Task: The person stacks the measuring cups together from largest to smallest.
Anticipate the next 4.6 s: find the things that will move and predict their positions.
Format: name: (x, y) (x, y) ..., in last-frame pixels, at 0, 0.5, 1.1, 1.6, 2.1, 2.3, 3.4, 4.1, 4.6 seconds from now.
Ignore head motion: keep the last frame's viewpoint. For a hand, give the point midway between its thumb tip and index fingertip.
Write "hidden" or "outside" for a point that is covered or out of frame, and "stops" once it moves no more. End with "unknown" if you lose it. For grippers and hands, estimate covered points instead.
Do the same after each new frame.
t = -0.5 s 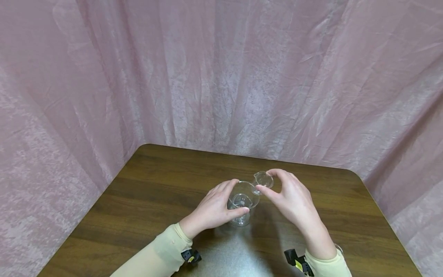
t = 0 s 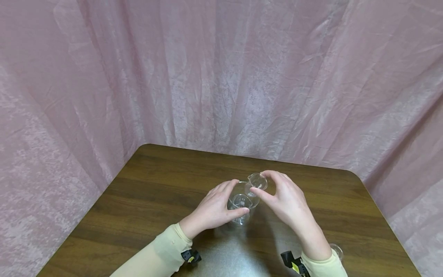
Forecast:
small clear glass measuring cup: (256, 185) (251, 187) (246, 190) (245, 192) (244, 193) (244, 193) (243, 195) (243, 197) (243, 200)
right hand: (255, 181) (249, 184) (245, 187) (243, 189) (243, 189) (243, 190) (242, 192) (242, 195) (242, 196)

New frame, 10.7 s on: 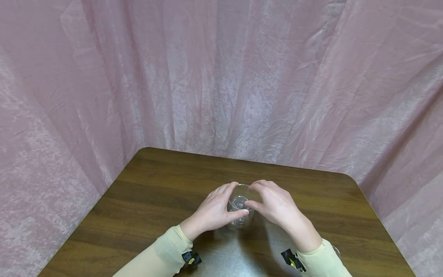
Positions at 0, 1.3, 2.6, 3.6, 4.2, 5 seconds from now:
right hand: (245, 195) (264, 193) (291, 205) (308, 218) (312, 228) (318, 236)

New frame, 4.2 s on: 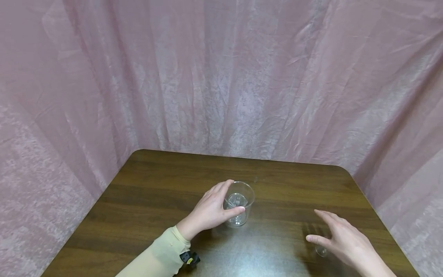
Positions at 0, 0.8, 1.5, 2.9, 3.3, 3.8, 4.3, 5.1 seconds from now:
smallest clear glass measuring cup: (323, 248) (323, 248) (323, 248) (327, 244) (326, 244) (326, 241) (324, 241) (319, 236)
right hand: (308, 221) (313, 229) (315, 233) (322, 241) (322, 240) (322, 239) (320, 238) (315, 231)

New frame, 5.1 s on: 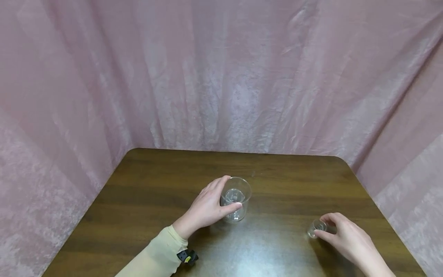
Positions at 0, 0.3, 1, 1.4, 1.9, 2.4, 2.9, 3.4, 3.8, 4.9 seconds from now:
smallest clear glass measuring cup: (317, 229) (311, 223) (289, 203) (276, 195) (271, 188) (266, 184) (263, 181) (256, 180) (249, 182) (240, 191)
right hand: (313, 224) (310, 218) (285, 201) (273, 191) (267, 184) (264, 180) (262, 177) (254, 177) (247, 179) (238, 189)

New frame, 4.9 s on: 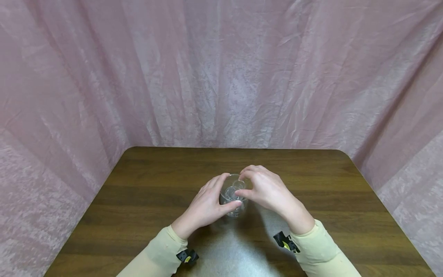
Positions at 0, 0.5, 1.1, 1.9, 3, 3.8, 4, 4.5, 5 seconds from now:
smallest clear glass measuring cup: (239, 189) (238, 190) (236, 191) (234, 193) (234, 195) stops
right hand: (236, 187) (235, 188) (233, 188) (232, 191) (232, 194) stops

